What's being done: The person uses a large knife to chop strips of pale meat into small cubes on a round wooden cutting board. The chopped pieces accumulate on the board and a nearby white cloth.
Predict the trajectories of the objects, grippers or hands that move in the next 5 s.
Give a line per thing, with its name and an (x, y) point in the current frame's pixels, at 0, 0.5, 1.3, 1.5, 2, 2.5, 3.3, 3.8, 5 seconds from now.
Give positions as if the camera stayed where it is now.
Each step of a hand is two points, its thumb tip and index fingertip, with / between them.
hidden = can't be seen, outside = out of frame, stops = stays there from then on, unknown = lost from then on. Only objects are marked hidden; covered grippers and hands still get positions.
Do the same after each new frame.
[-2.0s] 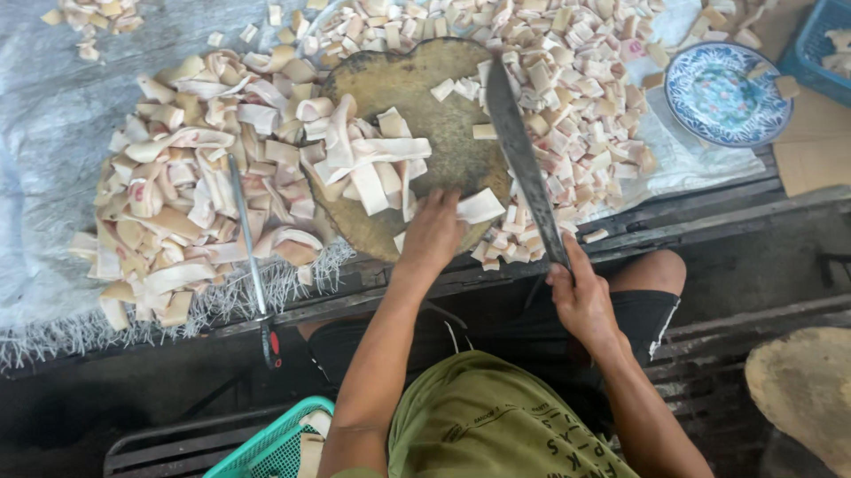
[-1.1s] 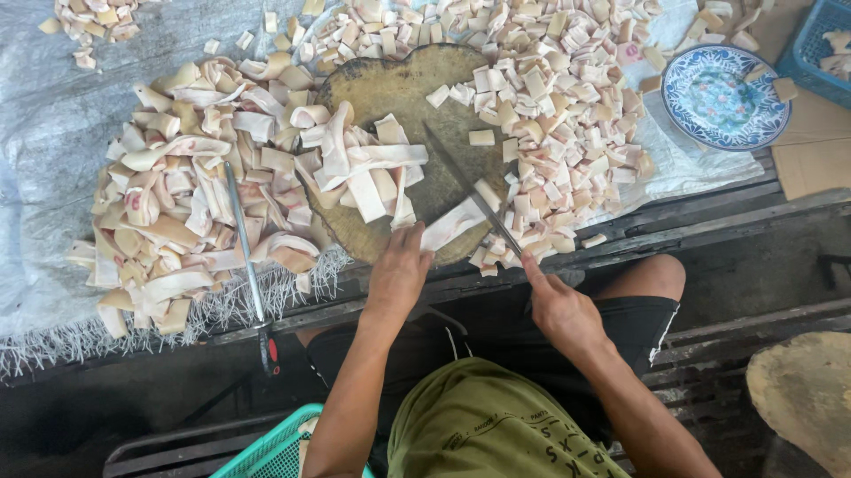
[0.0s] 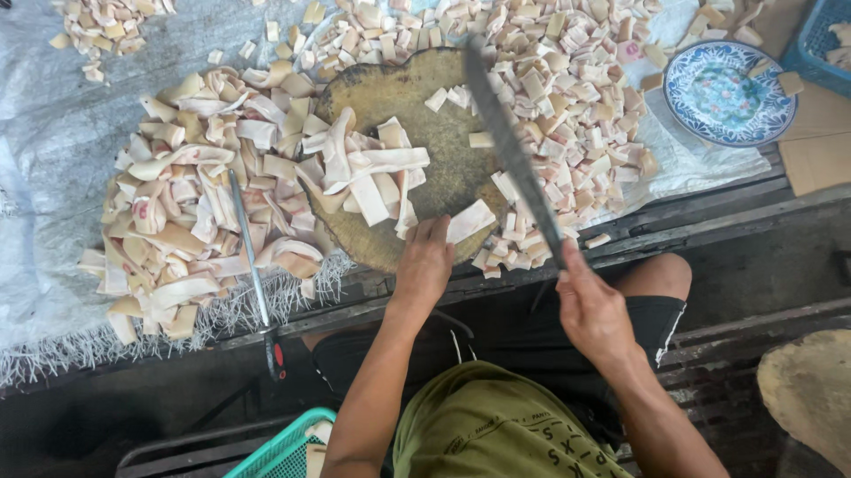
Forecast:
large knife: (524, 173) (537, 177) (503, 201) (512, 193) (504, 255) (550, 139) (505, 201) (508, 197) (503, 216)
twisted pale meat strip: (404, 210) (404, 210) (404, 210) (404, 210) (388, 204) (438, 147) (455, 227) (461, 220) (475, 216)
left hand: (450, 246)/(447, 217) (459, 237)/(454, 207) (470, 232)/(459, 200) (453, 235)/(429, 204) (381, 208)/(379, 197) (414, 156)/(417, 133) (414, 258)/(415, 232) (422, 240)/(428, 228) (447, 231)/(455, 217)
right hand: (564, 280)/(572, 243) (566, 279)/(576, 246) (549, 293)/(551, 255) (547, 303)/(552, 267) (567, 333)/(564, 291) (587, 209)/(585, 171) (547, 287)/(544, 245) (556, 284)/(555, 243) (549, 304)/(542, 267)

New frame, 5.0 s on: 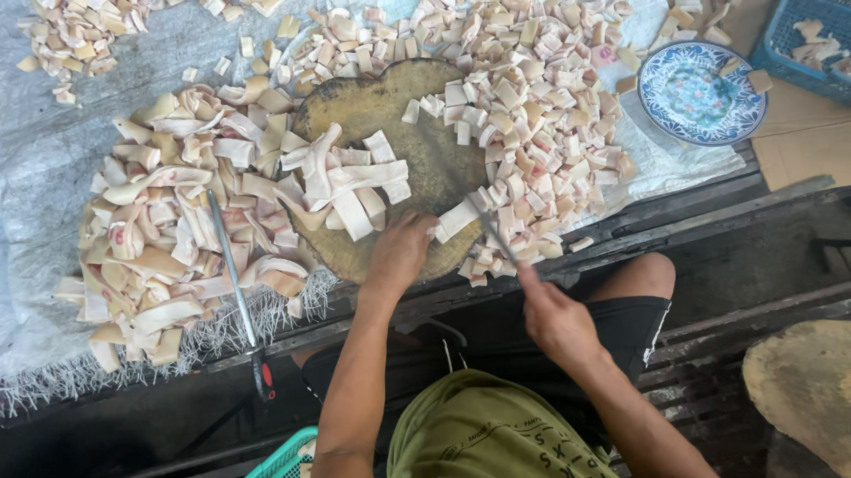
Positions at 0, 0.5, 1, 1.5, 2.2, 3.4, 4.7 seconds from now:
large knife: (481, 219) (474, 229) (473, 269) (568, 96) (509, 199) (482, 208) (478, 215)
flat pale meat strip: (351, 212) (351, 212) hidden hidden (341, 168) (440, 222) (440, 229)
left hand: (427, 237)/(434, 222) (441, 226)/(437, 214) (353, 207)/(352, 180) (352, 200)/(359, 182) (347, 170)/(347, 167) (430, 255)/(428, 213) (422, 255)/(416, 224)
right hand: (531, 304)/(521, 268) (525, 314)/(519, 271) (545, 340)/(531, 299) (589, 160)/(592, 121) (532, 265)/(535, 226) (528, 280)/(521, 243) (526, 299)/(520, 258)

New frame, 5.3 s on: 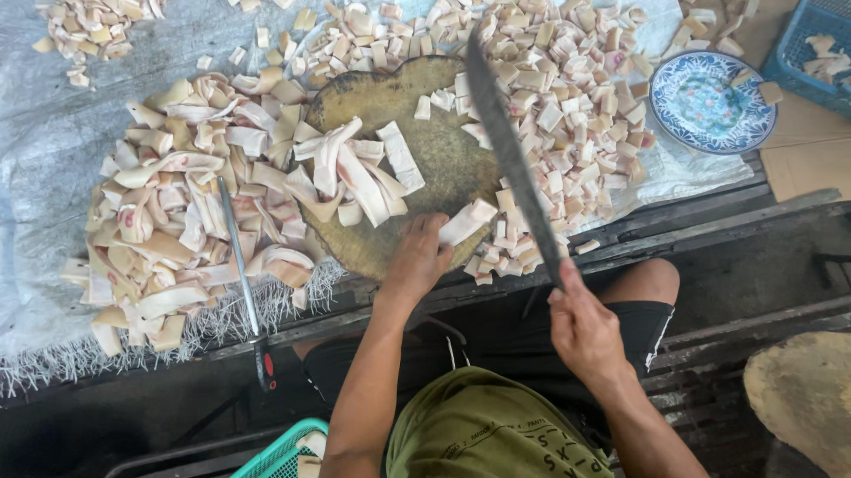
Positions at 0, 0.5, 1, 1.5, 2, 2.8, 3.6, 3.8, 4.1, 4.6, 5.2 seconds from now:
large knife: (524, 186) (525, 191) (518, 204) (495, 234) (515, 191) (534, 179) (486, 210) (526, 178) (492, 219) (496, 216) (556, 185)
short white meat strip: (400, 158) (400, 158) (400, 158) (400, 158) (416, 157) (448, 225) (453, 225) (455, 225) (454, 227) hidden hidden
pink-edged meat strip: (364, 187) (364, 187) (364, 187) (364, 187) (364, 187) (364, 187) (364, 187) (364, 187) (364, 187) (364, 187) (381, 174)
left hand: (448, 247)/(443, 218) (451, 243)/(444, 213) (452, 244)/(436, 212) (404, 201)/(384, 180) (421, 184)/(401, 148) (427, 250)/(422, 228) (444, 242)/(442, 227) (449, 241)/(440, 227) (398, 228)/(389, 193) (370, 204)/(338, 166) (370, 186)/(355, 166)
right hand: (557, 300)/(567, 264) (555, 306)/(564, 271) (543, 313)/(545, 281) (541, 331)/(543, 289) (551, 280)/(552, 240) (562, 291)/(575, 251) (533, 295)/(532, 258) (545, 302)/(554, 268) (533, 307)/(535, 265) (542, 299)/(541, 261) (571, 262)/(579, 224)

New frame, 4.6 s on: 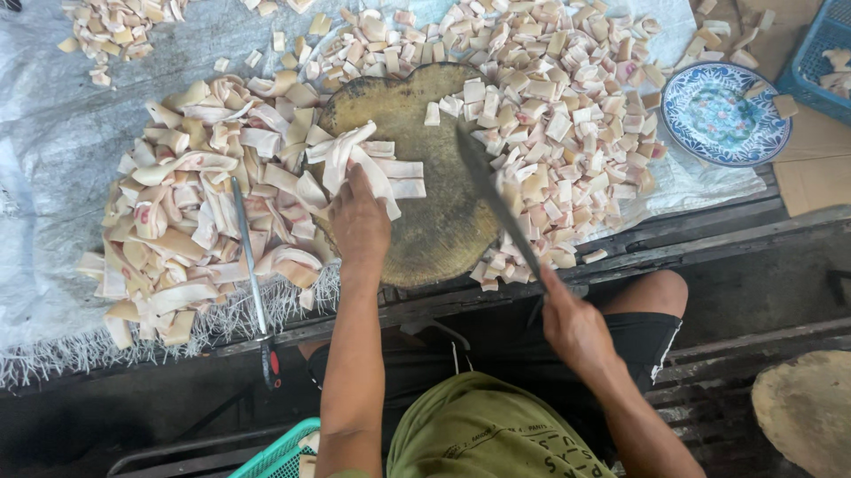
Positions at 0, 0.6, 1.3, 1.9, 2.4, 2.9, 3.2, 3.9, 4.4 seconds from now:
large knife: (505, 219) (567, 191) (503, 231) (497, 224) (496, 228) (502, 222) (541, 186) (489, 238) (499, 258)
pink-edged meat strip: (376, 183) (394, 170) (462, 237) (464, 233) (464, 241) (470, 230) (472, 225) (469, 231) hidden
left hand: (382, 202)/(352, 163) (383, 183)/(369, 163) (429, 269)/(424, 233) (442, 261)/(442, 242) (447, 271)/(439, 257) (453, 253)/(447, 239) (459, 247)/(451, 233) (463, 244)/(452, 222) (396, 200)/(394, 176)
right hand: (548, 304)/(549, 266) (579, 268)/(588, 230) (544, 308)/(546, 269) (542, 316)/(539, 278) (545, 318)/(540, 293) (545, 317)/(545, 281) (563, 311)/(574, 277) (533, 321)/(532, 280) (554, 341)/(554, 295)

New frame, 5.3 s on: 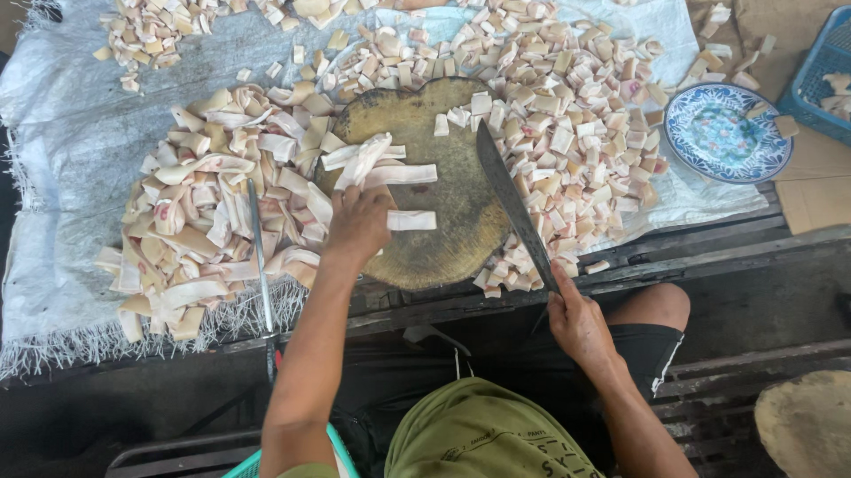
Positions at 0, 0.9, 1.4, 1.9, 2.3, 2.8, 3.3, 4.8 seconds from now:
large knife: (524, 223) (537, 226) (509, 221) (489, 242) (513, 203) (499, 220) (500, 215) (507, 211)
long pale meat strip: (402, 174) (447, 137) (454, 234) (406, 228) (466, 218) (462, 226) (457, 236) (444, 241)
left hand: (386, 222)/(388, 205) (435, 125)/(453, 123) (439, 240)/(427, 223) (437, 223)/(428, 207) (458, 243)/(449, 221) (452, 246)/(452, 222) (436, 263)/(432, 239) (425, 253)/(411, 234)
right hand: (553, 299)/(558, 261) (557, 295)/(565, 258) (543, 310)/(550, 268) (527, 317)/(527, 278) (548, 279)/(551, 242) (544, 293)/(540, 254) (544, 298)/(540, 259) (536, 318)/(541, 283)

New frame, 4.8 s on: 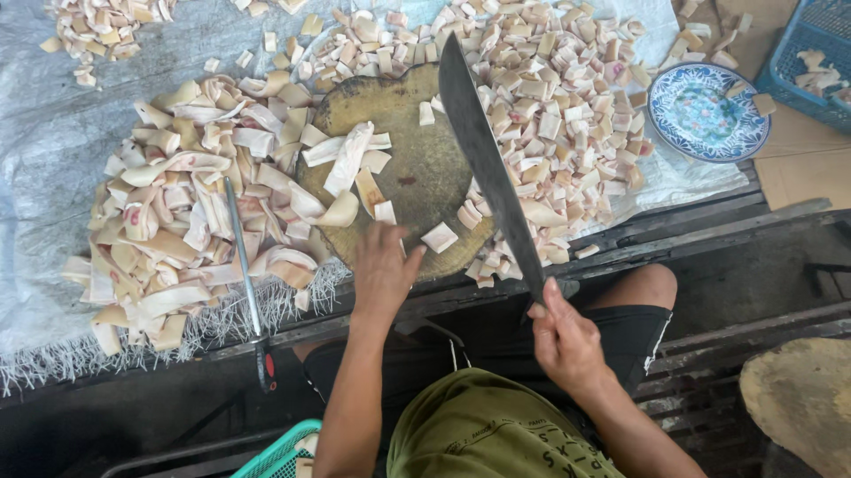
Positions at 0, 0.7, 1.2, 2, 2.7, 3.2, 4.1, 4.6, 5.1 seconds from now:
large knife: (505, 206) (477, 254) (502, 221) (496, 208) (484, 220) (467, 247) (631, 189) (636, 211) (483, 263)
white meat strip: (386, 218) (400, 235) (416, 220) (444, 238) (448, 244) (447, 243) (445, 241) hidden hidden
tan meat strip: (543, 212) (543, 212) (543, 212) (543, 212) (543, 212) (543, 212) (552, 206) (556, 158) (411, 181)
left hand: (421, 251)/(406, 232) (403, 280)/(379, 243) (421, 259)/(429, 225) (408, 275)/(416, 239) (413, 276)/(422, 257) (417, 271)/(430, 253) (520, 224)/(542, 203) (519, 156)/(519, 153) (403, 213)/(394, 192)
right hand: (537, 314)/(543, 279) (529, 332)/(523, 293) (537, 292)/(538, 251) (542, 299)/(542, 261) (532, 309)/(532, 271) (527, 322)/(516, 285) (623, 278)/(649, 237) (627, 287)/(651, 248) (542, 331)/(535, 292)

